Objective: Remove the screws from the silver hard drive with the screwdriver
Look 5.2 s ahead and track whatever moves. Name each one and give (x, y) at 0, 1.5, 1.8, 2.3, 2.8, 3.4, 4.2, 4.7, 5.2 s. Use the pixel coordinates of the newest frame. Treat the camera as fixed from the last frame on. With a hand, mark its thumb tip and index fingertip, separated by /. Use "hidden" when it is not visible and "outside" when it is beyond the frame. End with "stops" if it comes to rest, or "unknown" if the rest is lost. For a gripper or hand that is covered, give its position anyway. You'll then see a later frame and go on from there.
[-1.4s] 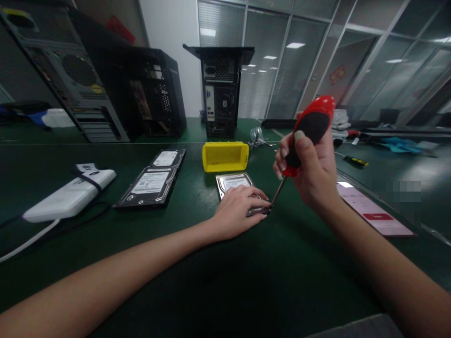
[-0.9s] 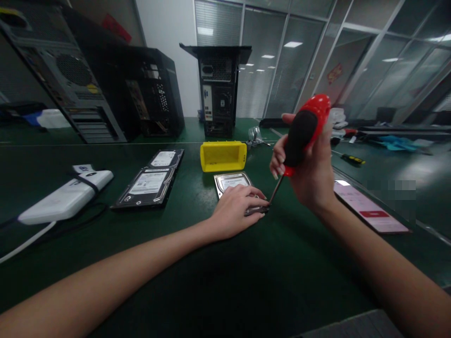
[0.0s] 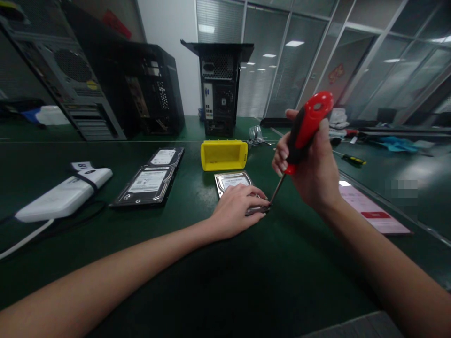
left hand: (263, 214)/(270, 207) (262, 214)/(269, 208) (263, 214)/(270, 208) (263, 214)/(270, 207) (263, 219)/(270, 205) (219, 174)/(227, 192) (228, 192)/(228, 201) (224, 196)/(227, 189) (185, 212)/(191, 204)
right hand: (317, 122)/(288, 121) (321, 112)/(291, 122) (312, 117)/(302, 129) (331, 112)/(299, 124) (328, 113)/(288, 115) (326, 113)/(294, 115) (325, 109)/(292, 117) (325, 110)/(293, 118) (324, 113)/(295, 117)

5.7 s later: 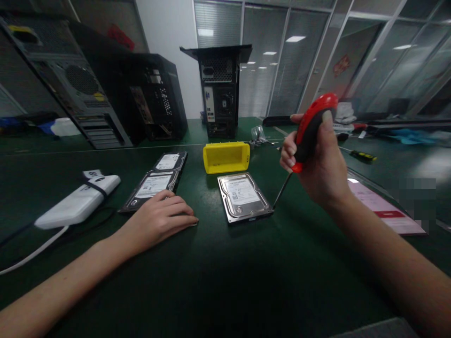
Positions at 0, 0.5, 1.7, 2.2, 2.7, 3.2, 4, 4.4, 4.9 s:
small silver screw: (197, 223) (204, 222) (211, 226) hidden hidden hidden (208, 231) (207, 229) (207, 227)
left hand: (189, 221)/(199, 224) (196, 226)/(204, 223) (199, 229)/(212, 227) (201, 230)/(208, 229) (202, 231)/(207, 231) (203, 232)/(205, 231) (201, 229)/(204, 228) (199, 228)/(205, 227) (199, 225)/(204, 226)
right hand: (325, 111)/(294, 120) (304, 122)/(306, 136) (329, 111)/(295, 118) (348, 103)/(298, 107) (326, 117)/(310, 123) (337, 105)/(298, 111) (323, 112)/(303, 108) (325, 116)/(300, 112) (313, 122)/(312, 116)

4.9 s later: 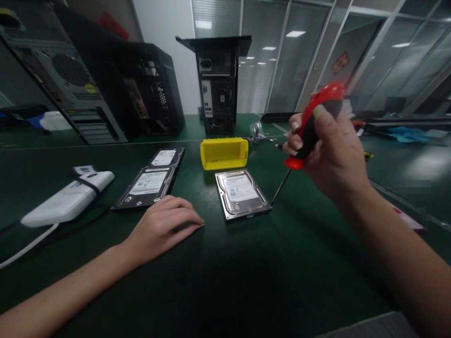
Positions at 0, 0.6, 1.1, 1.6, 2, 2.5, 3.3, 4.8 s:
small silver screw: (204, 224) (218, 219) (228, 212) (229, 218) hidden hidden (218, 223) (226, 216)
left hand: (195, 222)/(201, 223) (212, 220)/(214, 219) (223, 212)/(227, 211) (226, 218)/(227, 215) (225, 221)/(226, 216) (219, 227)/(220, 216) (212, 221)/(218, 221) (221, 216)/(225, 214)
right hand: (317, 112)/(314, 108) (332, 106)/(311, 101) (329, 104)/(308, 101) (326, 105)/(307, 100) (327, 107)/(307, 102) (328, 104)/(306, 99) (327, 108)/(307, 102) (328, 108)/(308, 100)

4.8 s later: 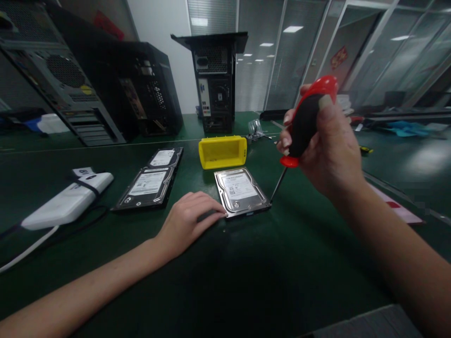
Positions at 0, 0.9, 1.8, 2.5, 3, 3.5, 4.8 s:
left hand: (220, 215)/(224, 213) (211, 228)/(222, 229) (219, 215)/(226, 214) (220, 215)/(226, 213) (218, 218)/(227, 215) (218, 219)/(228, 217) (219, 222)/(229, 218)

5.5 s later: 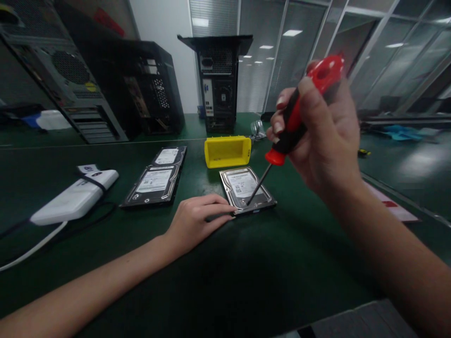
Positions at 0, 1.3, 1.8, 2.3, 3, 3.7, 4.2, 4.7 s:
red and black screwdriver: (290, 133) (284, 153) stops
small silver screw: (235, 214) (219, 210) (211, 207) (216, 210) (213, 207) (209, 206) hidden hidden
left hand: (230, 217)/(236, 211) (216, 211)/(221, 208) (207, 203)/(212, 204) (209, 211)/(215, 208) (210, 206)/(213, 206) (209, 204)/(208, 207) (208, 203)/(207, 204) (195, 218)/(197, 220)
right hand: (302, 93)/(316, 75) (289, 122)/(301, 107) (292, 125)/(304, 106) (293, 124)/(302, 105) (298, 122)/(296, 100) (292, 123)/(294, 102) (292, 128)/(296, 101) (293, 128)/(295, 102)

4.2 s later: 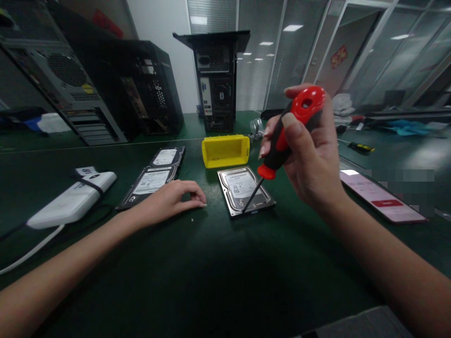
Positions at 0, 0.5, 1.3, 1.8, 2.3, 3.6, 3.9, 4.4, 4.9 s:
red and black screwdriver: (279, 150) (279, 151) (278, 149) (276, 155) (283, 147) (281, 151) (281, 151) (277, 152) (262, 149)
small silver screw: (192, 220) (192, 223) (211, 221) (230, 208) (232, 211) (232, 213) stops
left hand: (204, 205)/(204, 206) (191, 220)/(194, 222) (216, 213)/(214, 220) (227, 209)/(231, 210) (227, 212)/(233, 213) (227, 214)/(232, 213) (228, 212)/(233, 213) (227, 214)/(232, 213) (236, 217)/(232, 213)
right hand: (285, 125)/(289, 96) (286, 126)/(289, 98) (286, 123)/(289, 96) (279, 126)/(277, 104) (324, 106)/(314, 91) (297, 120)/(300, 98) (300, 123)/(301, 97) (295, 121)/(295, 98) (261, 125)/(272, 86)

